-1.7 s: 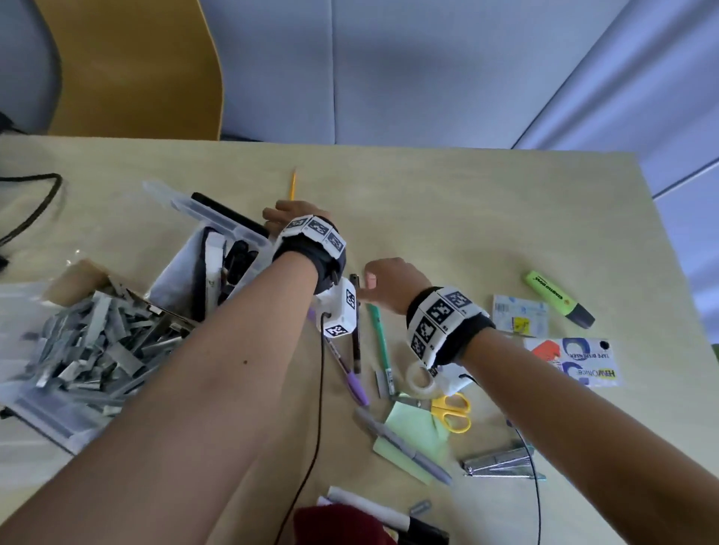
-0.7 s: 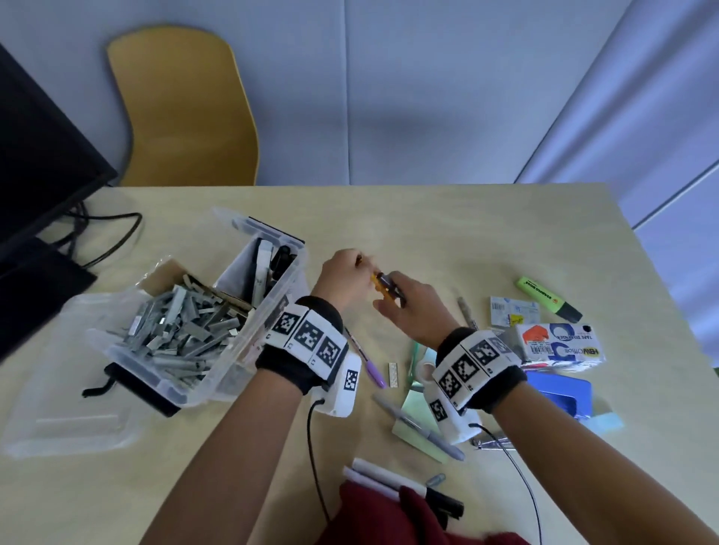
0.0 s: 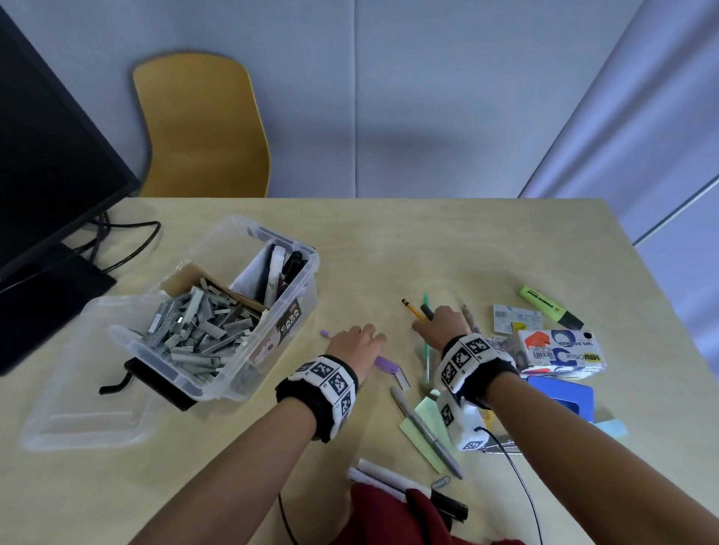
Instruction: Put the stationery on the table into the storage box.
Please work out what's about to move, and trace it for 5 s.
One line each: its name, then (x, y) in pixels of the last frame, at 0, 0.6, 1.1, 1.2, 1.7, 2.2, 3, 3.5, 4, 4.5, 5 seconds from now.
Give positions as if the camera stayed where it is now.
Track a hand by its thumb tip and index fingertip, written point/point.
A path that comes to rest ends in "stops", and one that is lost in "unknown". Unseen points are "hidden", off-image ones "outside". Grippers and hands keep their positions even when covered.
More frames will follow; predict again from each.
orange pencil: (415, 311) (350, 198) (273, 283) (277, 283) hidden hidden hidden hidden hidden hidden hidden
black pen: (428, 312) (336, 223) hidden hidden hidden hidden hidden hidden hidden hidden hidden
green pen: (427, 340) (342, 191) (275, 263) (275, 265) hidden hidden (286, 262) (286, 262) (286, 262) (286, 262) hidden
purple pen: (371, 357) (260, 231) (254, 260) (256, 263) (270, 267) (284, 271) (274, 267) stops
grey pen: (426, 432) (426, 432) (426, 432) (426, 432) (426, 432) (426, 432) (426, 432) (426, 432) (430, 455) (429, 450) hidden
white marker with black cap: (411, 488) (411, 488) (411, 488) (411, 488) (411, 488) (411, 488) (411, 488) (411, 488) (411, 488) (419, 462) (418, 352)
labelled paint marker with black cap: (395, 493) (395, 493) (395, 493) (395, 493) (395, 493) (395, 493) (395, 493) (395, 493) (395, 493) (417, 477) (432, 379)
slim grey and brown pen: (470, 320) (470, 320) (470, 320) (470, 320) (470, 320) (470, 320) (470, 320) (470, 320) (475, 329) (492, 359) (484, 401)
left hand: (364, 350)/(375, 342) (246, 219)/(251, 187) (245, 260)/(253, 262) (247, 256)/(250, 263) (247, 225)/(256, 227) (286, 285)/(273, 274) (364, 293)/(365, 299) (411, 417)/(426, 422) (406, 452)/(419, 438) (404, 475)/(408, 455) (437, 367)/(428, 374)
right hand: (419, 324)/(429, 329) (338, 184)/(335, 187) (265, 248)/(273, 242) (274, 241)/(278, 235) (291, 276)/(278, 237) (298, 260)/(295, 255) (424, 295)/(405, 288) (488, 356)/(472, 336) (485, 343)/(477, 336) (498, 361)/(525, 348) (474, 331)/(477, 341)

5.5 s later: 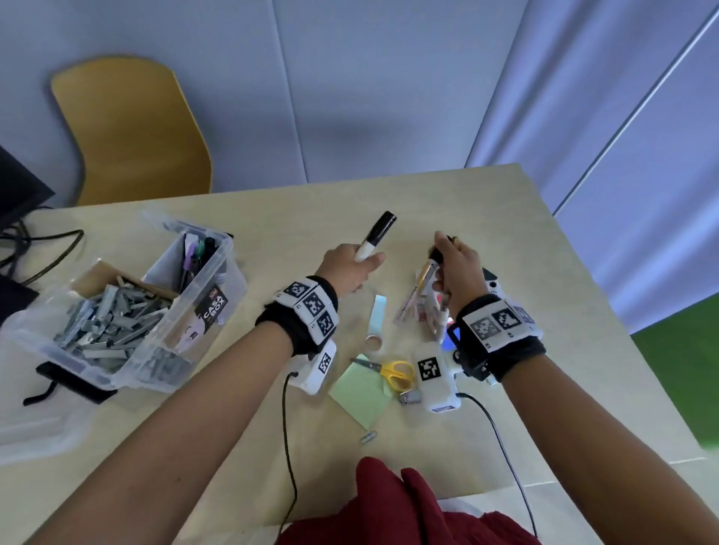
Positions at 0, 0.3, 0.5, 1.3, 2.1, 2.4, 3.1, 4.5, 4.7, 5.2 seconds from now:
white marker with black cap: (370, 243) (437, 235) (451, 255) (372, 254) (139, 218) (165, 240) hidden hidden hidden hidden
labelled paint marker with black cap: (424, 279) (461, 299) (464, 302) (433, 280) (206, 246) (204, 236) (200, 214) hidden hidden hidden
slim grey and brown pen: (411, 300) (473, 319) (464, 314) (425, 295) (214, 287) (204, 269) (182, 226) hidden hidden hidden
yellow-green highlighter: (465, 265) (465, 265) (472, 267) (399, 249) (167, 261) (171, 277) hidden hidden hidden hidden
left hand: (382, 253)/(371, 267) (421, 243)/(424, 245) (440, 262)/(446, 252) (379, 267)/(378, 268) (153, 202)/(159, 203) (181, 239)/(184, 244) (185, 269)/(182, 254) (179, 249)/(182, 239) (183, 229)/(193, 231) (195, 241)/(194, 248)
right hand: (435, 233)/(434, 255) (466, 256)/(465, 270) (449, 276)/(463, 280) (420, 226)/(429, 241) (182, 226)/(194, 225) (188, 267)/(193, 270) (216, 168)/(210, 195) (210, 250)/(207, 244) (211, 256)/(210, 243) (209, 255)/(211, 250)

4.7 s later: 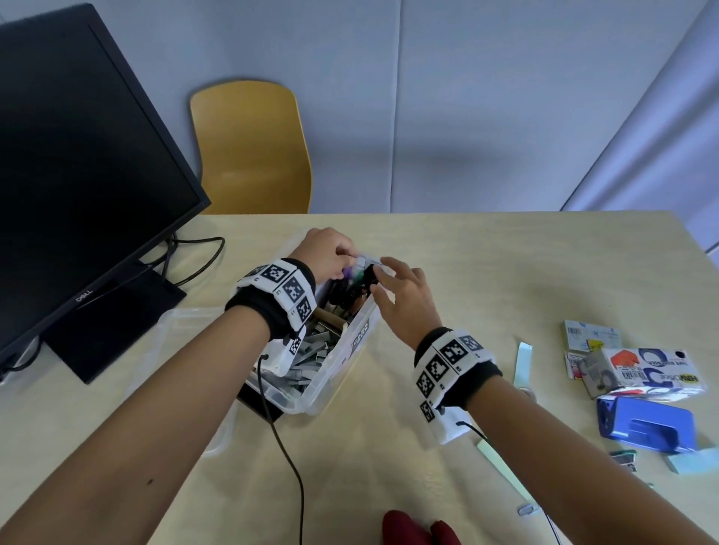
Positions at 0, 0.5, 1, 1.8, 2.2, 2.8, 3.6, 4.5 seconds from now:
left hand: (350, 255)/(354, 256) (352, 266)/(354, 274) (310, 275)/(313, 285) (337, 273)/(342, 279) (344, 262)/(344, 273) (363, 251)/(345, 279) (375, 245)/(343, 295) (278, 265)/(273, 263)
right hand: (374, 285)/(369, 270) (372, 284)/(368, 277) (360, 288)/(356, 275) (368, 292)/(391, 258) (374, 281)/(364, 254) (375, 267)/(367, 268) (377, 271)/(374, 272) (367, 332)/(366, 309)

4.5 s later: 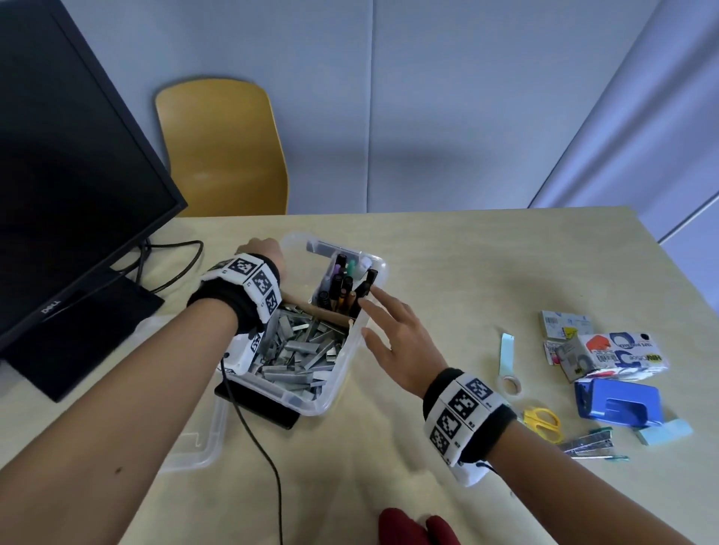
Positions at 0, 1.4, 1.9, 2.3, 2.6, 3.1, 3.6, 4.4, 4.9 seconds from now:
clear plastic storage box: (308, 329) (358, 315) (378, 301) stops
white printed tape dispenser box: (612, 356) (612, 356) (612, 356) (612, 356) (612, 356) (612, 356) (607, 350) (439, 274) (393, 321)
left hand: (265, 267)/(259, 265) (410, 341)/(382, 309) (341, 286)/(305, 258) (334, 299)/(311, 297) (333, 289)/(305, 284) (528, 324)/(524, 313) (592, 369)/(580, 328) (360, 278)/(371, 250) (350, 305)/(349, 296)
right hand: (362, 330)/(357, 308) (443, 291)/(437, 271) (422, 334)/(446, 303) (433, 333)/(440, 287) (418, 328)/(430, 289) (575, 321)/(555, 290) (623, 368)/(602, 334) (453, 281)/(451, 235) (392, 333)/(374, 284)

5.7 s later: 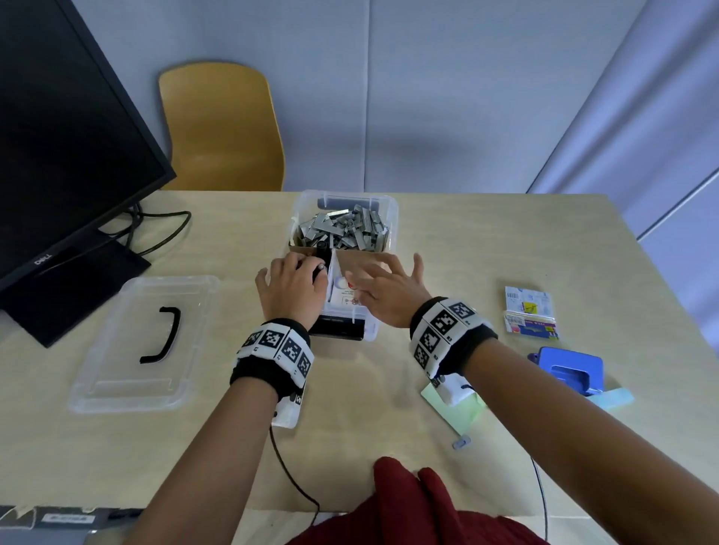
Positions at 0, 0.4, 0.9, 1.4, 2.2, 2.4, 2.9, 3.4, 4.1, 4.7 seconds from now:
blue hole punch: (570, 370) (570, 370) (558, 373) (489, 287) (359, 247) (358, 255) (359, 261) (367, 266) (369, 271) (369, 271)
left hand: (317, 266)/(317, 259) (395, 284)/(404, 275) (506, 346)/(510, 355) (470, 292)/(478, 285) (321, 252)/(335, 235) (337, 268)/(341, 258) (349, 260)/(351, 246) (361, 258)/(351, 253) (354, 262)/(354, 257) (471, 386)/(470, 367)
right hand: (359, 287)/(345, 274) (445, 282)/(429, 258) (560, 369)/(547, 352) (492, 267)/(497, 272) (368, 245)/(364, 215) (370, 256)/(363, 234) (372, 289)/(374, 267) (381, 293)/(386, 294) (383, 290)/(378, 261) (512, 419)/(506, 389)

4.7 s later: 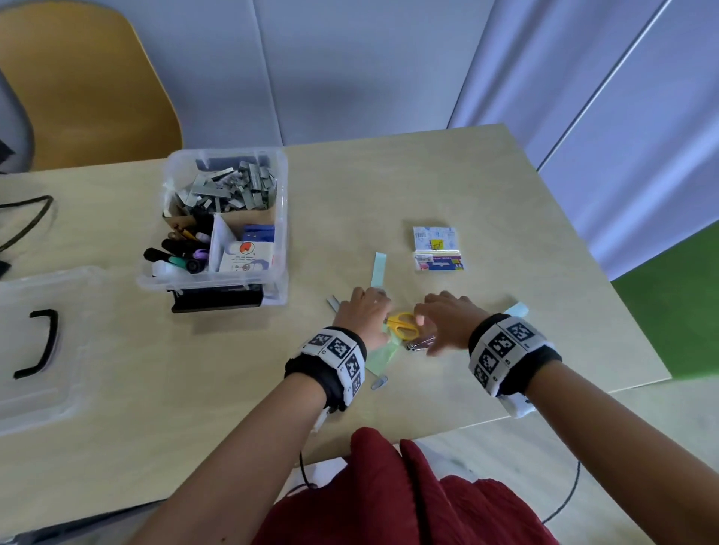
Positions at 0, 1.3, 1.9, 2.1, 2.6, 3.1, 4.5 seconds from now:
yellow-handled scissors: (400, 326) (186, 189) (208, 198) (195, 188) (174, 193) (185, 198) (183, 189)
metal stapler: (422, 342) (262, 185) (253, 201) (253, 190) (218, 220) hidden hidden
left hand: (384, 329)/(384, 311) (188, 215)/(185, 196) (221, 221)/(209, 209) (207, 212)/(203, 199) (191, 222)/(183, 207) (190, 222)/(193, 208) (137, 227)/(156, 216)
right hand: (423, 351)/(417, 325) (263, 191)/(270, 176) (260, 211)/(258, 195) (257, 200)/(262, 181) (226, 223)/(231, 216) (227, 236)/(235, 249) (196, 170)/(194, 174)

